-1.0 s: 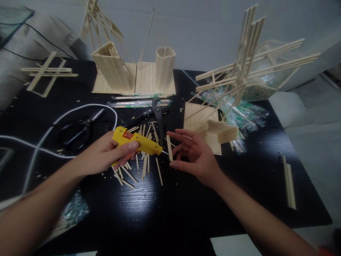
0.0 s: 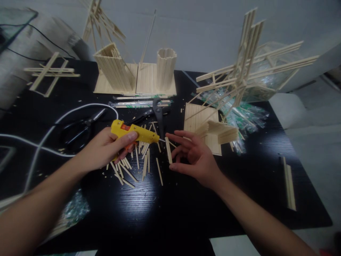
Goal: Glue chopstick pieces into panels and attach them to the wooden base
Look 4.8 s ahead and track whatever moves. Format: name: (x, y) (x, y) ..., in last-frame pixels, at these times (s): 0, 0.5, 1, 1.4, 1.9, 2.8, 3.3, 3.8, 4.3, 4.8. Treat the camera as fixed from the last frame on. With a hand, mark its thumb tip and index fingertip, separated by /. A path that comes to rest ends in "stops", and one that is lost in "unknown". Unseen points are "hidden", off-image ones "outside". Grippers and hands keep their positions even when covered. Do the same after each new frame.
yellow hot glue gun: (133, 133) (125, 122) (131, 127) (133, 130) stops
small panel of glued chopstick pieces: (168, 150) (170, 150) (172, 146) (173, 144) (173, 145) (162, 157) (162, 156) (168, 157) (172, 151) (170, 155)
short chopstick piece: (149, 161) (149, 161) (149, 161) (149, 161) (149, 161) (158, 157) (159, 156) (166, 157) (171, 151) (169, 155)
left hand: (136, 134)/(128, 153) (131, 125)/(132, 135) (129, 137)/(128, 123) (146, 163)/(149, 147) (151, 171)/(153, 149) (156, 174)/(159, 144) (156, 172)/(161, 144) (164, 169)/(168, 148) (171, 154)/(170, 151) (167, 158)/(170, 154)
right hand: (170, 170)/(176, 134) (171, 170)/(179, 133) (171, 165)/(179, 134) (171, 159)/(179, 133) (170, 160)/(178, 134) (160, 177)/(169, 143) (162, 180)/(169, 140) (168, 162)/(168, 154) (173, 156)/(171, 154) (173, 159)/(168, 157)

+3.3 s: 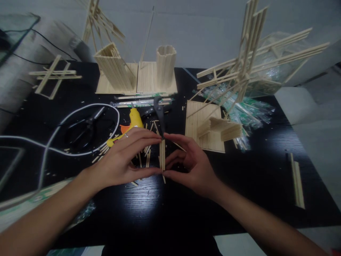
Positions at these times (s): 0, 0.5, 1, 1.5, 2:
small panel of glued chopstick pieces: (164, 154) (170, 155) (174, 149) (172, 153) (172, 153)
short chopstick piece: (161, 154) (168, 155) (173, 149) (171, 153) (170, 153)
left hand: (158, 170)/(163, 143) (167, 167)/(169, 146) (173, 152)/(172, 149) (169, 156)/(172, 152) (169, 157)/(173, 153)
right hand: (164, 178)/(170, 138) (170, 160)/(170, 152) (175, 154)/(173, 152) (175, 157)/(170, 155) (174, 157)/(168, 154)

